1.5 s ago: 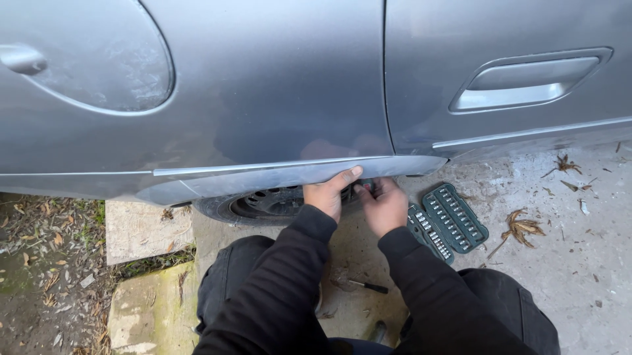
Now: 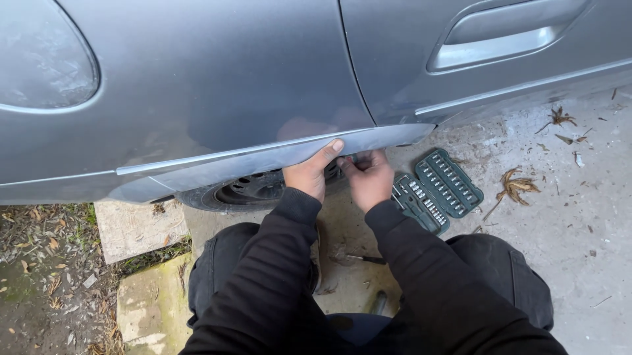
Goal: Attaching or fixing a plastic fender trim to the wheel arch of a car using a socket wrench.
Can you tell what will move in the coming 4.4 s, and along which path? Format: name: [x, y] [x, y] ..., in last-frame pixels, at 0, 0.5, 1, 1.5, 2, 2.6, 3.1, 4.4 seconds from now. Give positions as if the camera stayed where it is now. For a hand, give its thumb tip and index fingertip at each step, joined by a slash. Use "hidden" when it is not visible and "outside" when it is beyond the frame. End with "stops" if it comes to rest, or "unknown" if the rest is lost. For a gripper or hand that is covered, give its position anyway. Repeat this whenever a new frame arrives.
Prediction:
ratchet wrench with green and red handle: [354, 161] [353, 160] [350, 164] [342, 174] [355, 164] [347, 171] [339, 174] [349, 172]
left hand: [337, 144]/[327, 133] [337, 144]/[322, 132] [340, 143]/[329, 134] [341, 146]/[330, 134] [341, 143]/[333, 138] [340, 146]/[332, 141] [342, 147]/[335, 139] [344, 148]/[335, 148]
right hand: [344, 160]/[356, 154] [343, 161]/[358, 153] [344, 167]/[349, 162] [332, 174]/[338, 169] [347, 164]/[355, 159] [338, 174]/[344, 165] [327, 178]/[329, 167] [349, 167]/[354, 161]

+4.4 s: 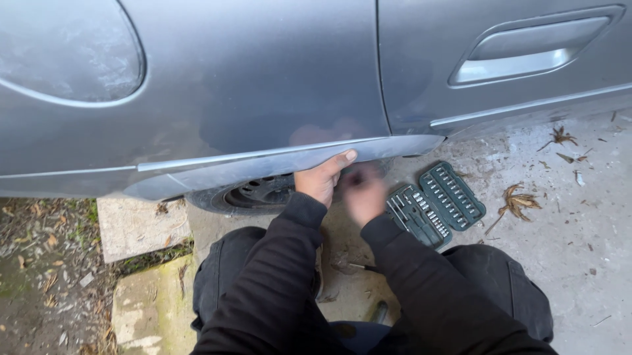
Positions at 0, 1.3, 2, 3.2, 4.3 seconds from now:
ratchet wrench with green and red handle: [354, 178] [347, 179] [390, 171] [374, 169] [375, 171]
right hand: [354, 174]/[359, 169] [336, 178]/[348, 171] [374, 167]/[383, 166] [359, 166]/[370, 166] [363, 174]/[374, 170]

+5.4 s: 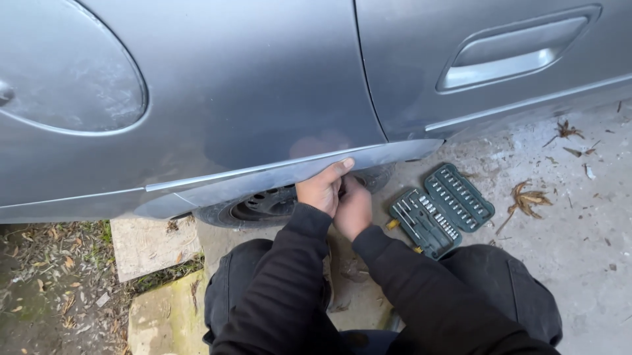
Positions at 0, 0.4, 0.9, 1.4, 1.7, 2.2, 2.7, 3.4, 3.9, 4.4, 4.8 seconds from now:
ratchet wrench with green and red handle: [343, 189] [344, 192] [344, 190] [341, 191] [384, 171] [361, 177] [345, 186] [341, 186] [364, 176] [357, 183] [367, 235]
left hand: [346, 162]/[335, 151] [348, 161]/[333, 160] [344, 165]/[331, 159] [344, 164]/[331, 156] [341, 162]/[327, 158] [340, 162]/[328, 151] [346, 162]/[330, 163] [344, 162]/[332, 157] [341, 161]/[328, 158] [340, 163]/[328, 158] [335, 162]/[329, 163]
right hand: [342, 184]/[348, 181] [345, 185]/[350, 181] [340, 184]/[346, 180] [339, 182]/[345, 175] [368, 173]/[378, 170] [351, 179]/[358, 175] [333, 184]/[337, 183] [331, 185]/[336, 182] [356, 177]/[365, 172] [354, 189]/[362, 177] [369, 243]/[366, 243]

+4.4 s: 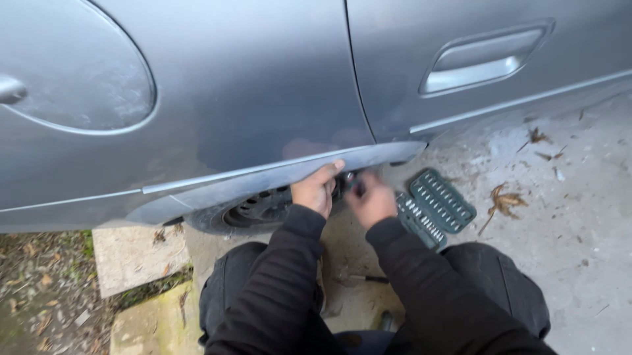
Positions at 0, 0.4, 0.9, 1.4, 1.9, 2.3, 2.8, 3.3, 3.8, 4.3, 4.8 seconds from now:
ratchet wrench with green and red handle: [355, 183] [364, 235] [358, 252] [357, 246] [349, 244] [350, 245] [351, 244] [335, 226] [332, 226] [333, 211] [321, 197]
left hand: [340, 163]/[328, 158] [335, 163]/[329, 163] [330, 164]/[326, 167] [343, 159]/[334, 155] [346, 160]/[335, 154] [348, 164]/[338, 157] [335, 164]/[328, 166] [295, 164]/[290, 166] [282, 169]/[276, 168] [289, 168]/[277, 161] [289, 165]/[281, 161]
right hand: [352, 189]/[360, 178] [366, 243]/[363, 244] [366, 268]/[361, 265] [364, 264]/[361, 262] [357, 263]/[354, 260] [355, 261]/[350, 257] [355, 260]/[350, 256] [337, 242]/[335, 236] [338, 240]/[336, 235] [337, 233]/[337, 229] [321, 209]/[327, 204]

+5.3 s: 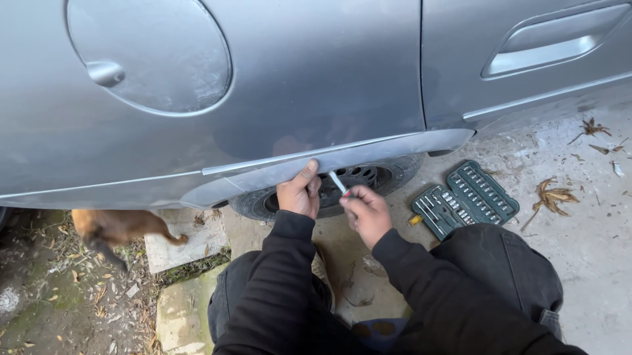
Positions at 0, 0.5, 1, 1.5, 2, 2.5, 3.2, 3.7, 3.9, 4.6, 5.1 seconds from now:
ratchet wrench with green and red handle: [343, 189] [357, 176] [353, 177] [357, 176] [354, 175] [352, 175] [361, 171] stops
right hand: [343, 202]/[346, 203] [348, 181]/[352, 178] [341, 178]/[348, 168] [344, 173]/[349, 160] [342, 173]/[346, 163] [338, 176]/[339, 166] [347, 172]/[347, 161] [346, 173]/[347, 164] [349, 171]/[349, 164] [344, 173]/[343, 164] [343, 173]/[355, 163]

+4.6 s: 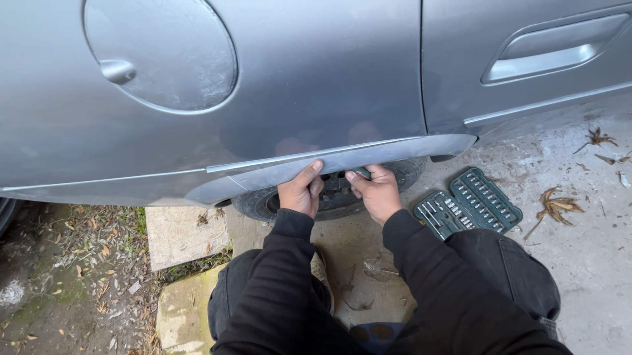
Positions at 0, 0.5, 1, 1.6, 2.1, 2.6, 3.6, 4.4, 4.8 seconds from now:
ratchet wrench with green and red handle: [360, 173] [362, 176] [335, 182] [347, 181] [354, 180] [362, 191] [362, 175] [364, 174] [372, 173]
right hand: [347, 174]/[346, 164] [346, 174]/[358, 163] [326, 187]/[331, 177] [336, 185]/[341, 170] [343, 182]/[351, 178] [357, 199]/[366, 198] [353, 175]/[356, 161] [352, 176]/[352, 166] [356, 173]/[356, 168]

